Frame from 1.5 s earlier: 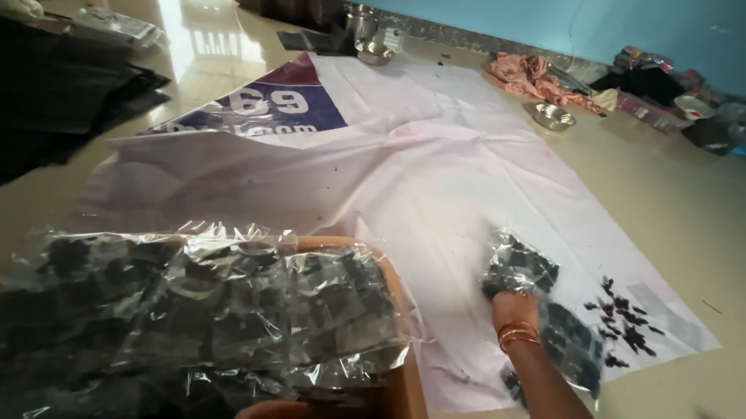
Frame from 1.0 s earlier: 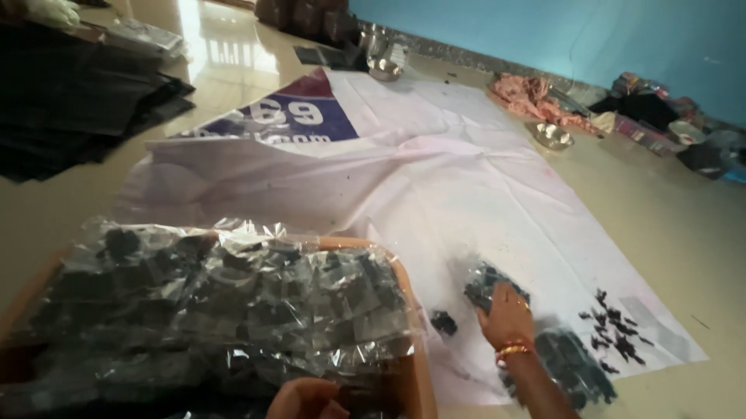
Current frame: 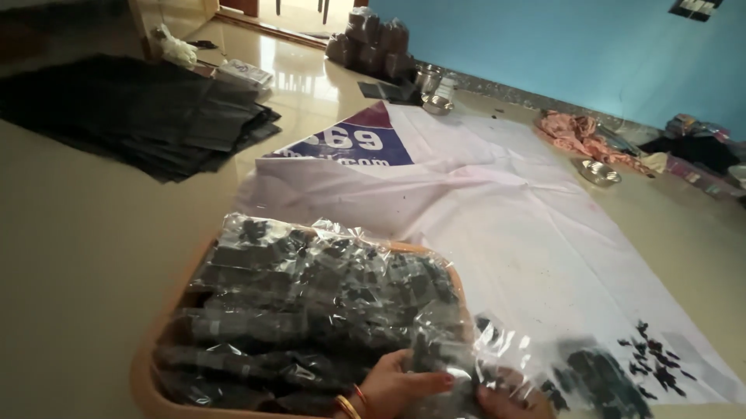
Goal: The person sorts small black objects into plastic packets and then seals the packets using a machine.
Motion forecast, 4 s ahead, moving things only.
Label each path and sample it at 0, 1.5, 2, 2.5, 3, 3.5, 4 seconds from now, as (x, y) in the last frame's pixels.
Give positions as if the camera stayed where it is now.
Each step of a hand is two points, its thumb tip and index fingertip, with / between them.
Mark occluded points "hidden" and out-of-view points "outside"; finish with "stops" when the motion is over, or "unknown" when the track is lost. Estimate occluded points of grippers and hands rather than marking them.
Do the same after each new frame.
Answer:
large clear pack of black-filled sachets: (597, 377) (602, 369) (593, 345) (598, 362) (513, 373) (444, 363) (435, 356)
left hand: (444, 380)/(446, 365) (367, 339)/(361, 317) unknown

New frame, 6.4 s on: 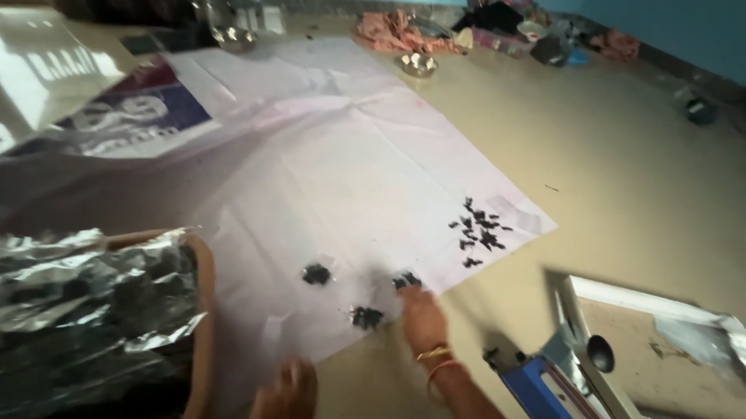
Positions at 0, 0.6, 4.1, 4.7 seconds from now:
small clear packet of black pieces: hidden hidden (417, 387) (401, 399)
white printed banner sheet: (268, 169) (271, 198) (290, 217) (290, 217)
right hand: (410, 313)/(404, 298) (465, 366)/(467, 366) (471, 359)/(476, 360) outside

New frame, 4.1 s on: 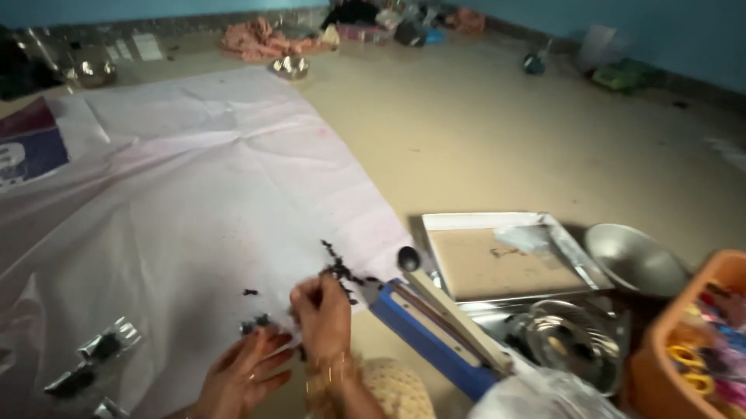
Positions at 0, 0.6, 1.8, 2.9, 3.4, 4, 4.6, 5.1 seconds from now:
small clear packet of black pieces: hidden (406, 349) (321, 328) (284, 362) hidden hidden (283, 351) (281, 345)
small clear packet of black pieces: (256, 328) (244, 340) stops
left hand: (270, 336)/(282, 334) (408, 340)/(389, 348) (312, 334)/(314, 342) (276, 362)/(275, 362) (221, 356)/(223, 356) (252, 349)/(251, 349) (266, 367)/(266, 365) (266, 361)/(265, 360)
right hand: (296, 291)/(302, 291) (428, 320)/(431, 320) (339, 322)/(349, 323) (285, 381)/(292, 378) (348, 346)/(341, 331) (325, 372)/(317, 360) (272, 348)/(272, 343) (265, 344)/(259, 337)

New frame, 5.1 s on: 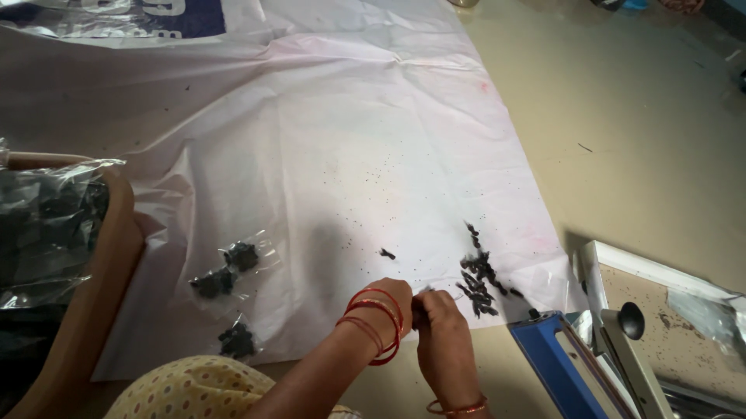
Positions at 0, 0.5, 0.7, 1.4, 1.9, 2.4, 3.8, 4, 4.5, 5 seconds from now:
small clear packet of black pieces: (414, 312) (404, 305) (401, 302) (387, 292) hidden hidden (411, 320) (424, 327) (467, 349) (524, 384)
left hand: (397, 323)/(392, 318) (366, 283)/(363, 283) (364, 285)/(363, 283) (382, 284)/(373, 281) (373, 292)/(369, 292) (377, 293)/(371, 295) (411, 298)/(414, 311) (423, 302)/(428, 315) (468, 306)/(463, 307) (524, 377)/(526, 379)
right hand: (419, 315)/(415, 304) (435, 298)/(435, 288) (417, 277)/(418, 274) (391, 286)/(392, 279) (483, 260)/(492, 251) (492, 233)/(492, 230) (423, 320)/(425, 311) (417, 346)/(426, 320) (479, 355)/(470, 350) (539, 385)/(542, 385)

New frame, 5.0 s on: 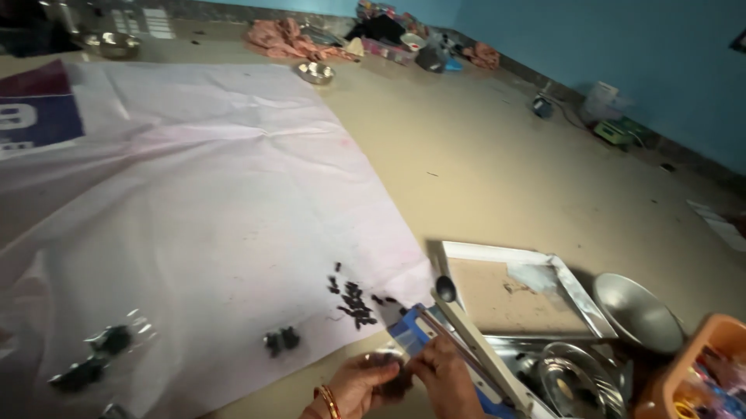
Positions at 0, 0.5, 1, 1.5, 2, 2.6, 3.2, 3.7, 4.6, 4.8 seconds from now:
small clear packet of black pieces: (399, 370) (444, 359) (441, 351) (438, 352) (441, 353) (435, 359) (374, 359) (275, 299) (216, 296) (216, 296)
small clear packet of black pieces: (281, 341) (281, 341) (281, 341) (281, 341) (281, 341) (281, 341) (281, 341) (281, 341) (328, 333) (345, 338)
blue heat sealer with lever: (457, 355) (466, 357) (461, 360) (456, 355) (455, 353) (455, 356) (439, 343) stops
left hand: (392, 363)/(397, 365) (444, 351)/(441, 354) (451, 346)/(444, 347) (445, 343)/(440, 346) (445, 340)/(438, 344) (435, 346)/(431, 348) (373, 335)/(371, 334) (277, 285)/(272, 285) (336, 333)/(328, 330) (350, 329)/(350, 332)
right hand: (413, 367)/(415, 367) (445, 261)/(440, 274) (422, 259)/(437, 286) (406, 265)/(423, 292) (403, 267)/(417, 290) (426, 265)/(433, 280) (388, 336)/(389, 341) (369, 367)/(368, 370) (361, 358)/(363, 360) (364, 350)/(367, 350)

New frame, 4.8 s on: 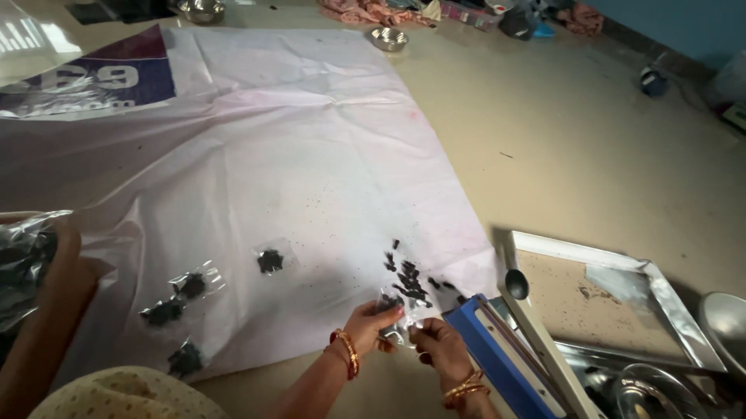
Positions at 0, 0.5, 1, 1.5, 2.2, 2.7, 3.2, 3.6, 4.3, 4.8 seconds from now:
small clear packet of black pieces: (394, 317) (403, 320) (292, 259) (305, 255) stops
small clear packet of black pieces: (192, 285) (192, 285) (192, 285) (224, 252) (238, 221) stops
small clear packet of black pieces: (163, 312) (163, 312) (163, 312) (163, 312) (216, 258) (223, 236) stops
small clear packet of black pieces: (184, 360) (184, 360) (184, 360) (184, 360) (184, 360) (173, 350) (223, 264) (232, 259) stops
small empty clear packet: hidden hidden hidden hidden hidden hidden hidden hidden (473, 257) (421, 295)
left hand: (400, 308)/(399, 312) (398, 309)/(401, 318) (293, 251)/(277, 256) (265, 266)/(231, 253) (230, 261)/(197, 249) (250, 289)/(197, 303) (299, 265)/(277, 249) (409, 290)/(407, 271) (463, 269)/(458, 254) (415, 301)/(406, 295)
right hand: (412, 332)/(415, 332) (427, 323)/(425, 325) (425, 335)/(421, 341) (416, 339)/(411, 345) (415, 341)/(409, 347) stops

